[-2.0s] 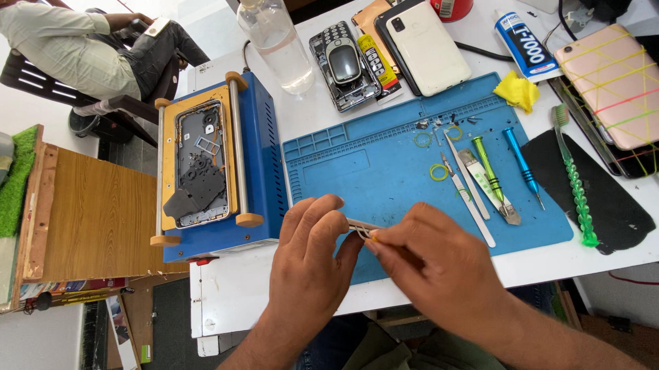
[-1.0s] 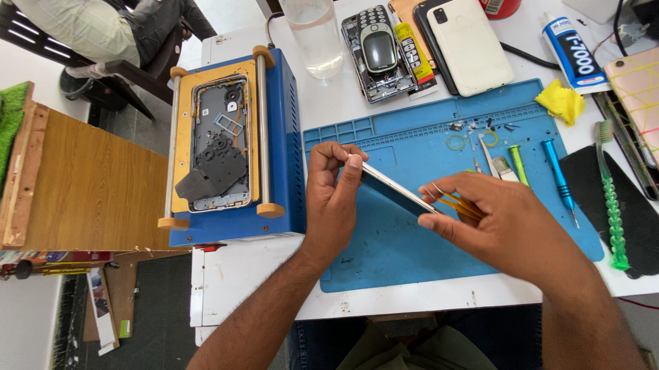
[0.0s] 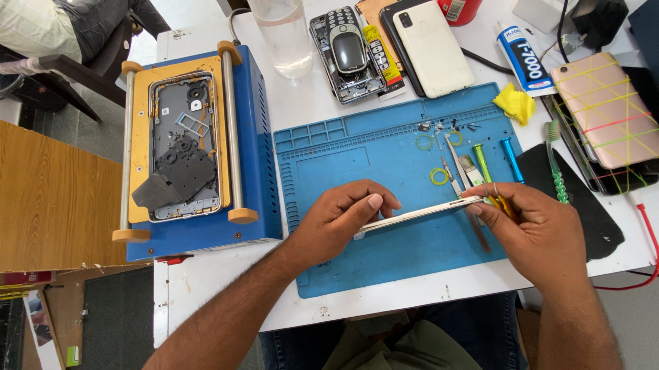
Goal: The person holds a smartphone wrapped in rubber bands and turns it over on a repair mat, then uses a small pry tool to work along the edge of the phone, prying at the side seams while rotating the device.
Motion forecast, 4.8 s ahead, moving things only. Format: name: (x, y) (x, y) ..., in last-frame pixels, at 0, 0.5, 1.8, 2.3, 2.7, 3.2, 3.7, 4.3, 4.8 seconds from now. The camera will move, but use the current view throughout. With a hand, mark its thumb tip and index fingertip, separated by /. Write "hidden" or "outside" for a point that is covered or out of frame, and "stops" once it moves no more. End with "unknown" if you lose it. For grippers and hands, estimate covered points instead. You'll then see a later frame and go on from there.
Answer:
white and gold smartphone: (420, 215) (423, 209) (396, 189) (403, 193) (412, 195) (413, 193) (386, 174) (388, 174) (378, 171)
orange-handled tweezers: (502, 207) (512, 195) (442, 267) (454, 266) (454, 265) (456, 261) (453, 246) (449, 239) (444, 240)
left hand: (376, 198)/(394, 209) (399, 226)/(400, 178) (412, 262)/(374, 136) (416, 269)/(385, 145) (421, 274)/(402, 153) (420, 272)/(399, 153) (412, 241)/(360, 137) (415, 236)/(360, 140) (417, 224)/(347, 137)
right hand: (474, 207)/(473, 189) (479, 189)/(481, 187) (417, 275)/(410, 199) (417, 275)/(417, 207) (417, 276)/(419, 216) (416, 272)/(413, 208) (427, 237)/(420, 214) (420, 230)/(418, 209) (412, 224)/(413, 201)

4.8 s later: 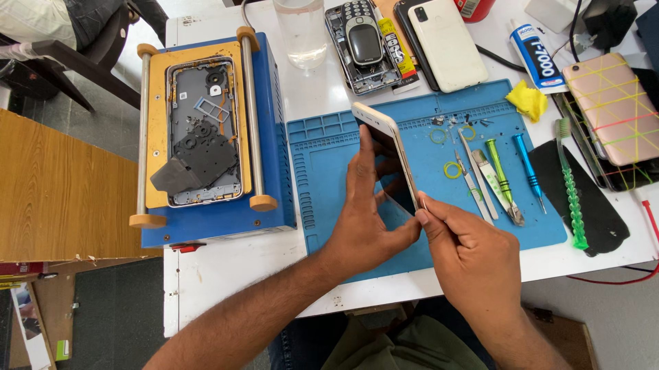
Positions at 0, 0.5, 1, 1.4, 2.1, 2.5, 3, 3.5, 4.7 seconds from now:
white and gold smartphone: (389, 164) (382, 156) (398, 170) (412, 195) (396, 205) (383, 199) (410, 197) (397, 197) (384, 199)
orange-handled tweezers: (453, 234) (449, 236) (444, 237) (470, 215) (462, 210) (442, 215) (479, 221) (463, 234) (423, 218)
left hand: (426, 218)/(360, 130) (417, 204)/(353, 126) (394, 191)/(374, 137) (426, 243)/(401, 154) (404, 206)/(382, 149) (382, 184)/(359, 147) (373, 166)/(371, 166) (372, 192)/(359, 173) (384, 213)/(366, 196)
right hand: (421, 217)/(422, 196) (415, 207)/(415, 187) (409, 238)/(420, 192) (431, 198)/(440, 174) (418, 203)/(413, 176) (405, 218)/(398, 190) (447, 218)/(435, 186) (430, 227)/(426, 200) (408, 222)/(407, 215)

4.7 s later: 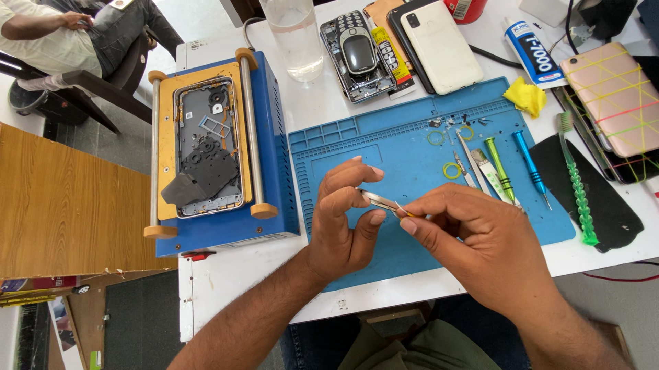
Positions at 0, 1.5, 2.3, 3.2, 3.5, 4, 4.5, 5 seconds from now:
white and gold smartphone: (384, 202) (383, 206) (381, 208) (385, 203) (385, 204) (398, 205) (399, 206) (386, 205)
orange-handled tweezers: (424, 219) (432, 226) (421, 224) (419, 216) (417, 226) (465, 232) (483, 229) (427, 243)
left hand: (385, 216)/(366, 200) (382, 227)/(371, 201) (395, 216)/(367, 204) (384, 201)/(366, 198) (388, 215)/(369, 212) (371, 201)/(356, 201) (362, 201)/(347, 201) (369, 207)/(352, 205)
right hand: (409, 224)/(408, 217) (408, 228)/(408, 218) (413, 230)/(416, 230) (414, 220)/(415, 223) (417, 227)/(419, 230) (446, 233)/(451, 224) (473, 228)/(473, 220) (412, 240)/(417, 235)

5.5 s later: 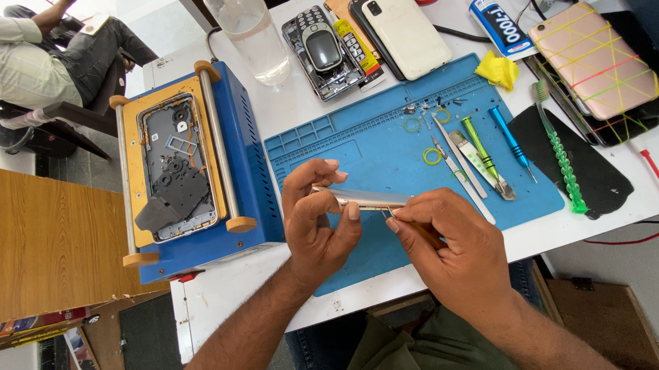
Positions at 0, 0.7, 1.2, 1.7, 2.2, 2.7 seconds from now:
white and gold smartphone: (364, 198) (392, 170) (394, 173) (399, 177) stops
orange-handled tweezers: (424, 233) (398, 205) (401, 204) (411, 199) (422, 192) (414, 194)
left hand: (356, 205)/(337, 205) (366, 183)/(367, 167) (368, 222)/(388, 173) (386, 226)/(399, 177) stops
right hand: (393, 225)/(401, 219) (393, 208)/(398, 204) (406, 206)/(401, 200) (407, 199)/(411, 196) (424, 195)/(421, 186) (427, 201)/(413, 195)

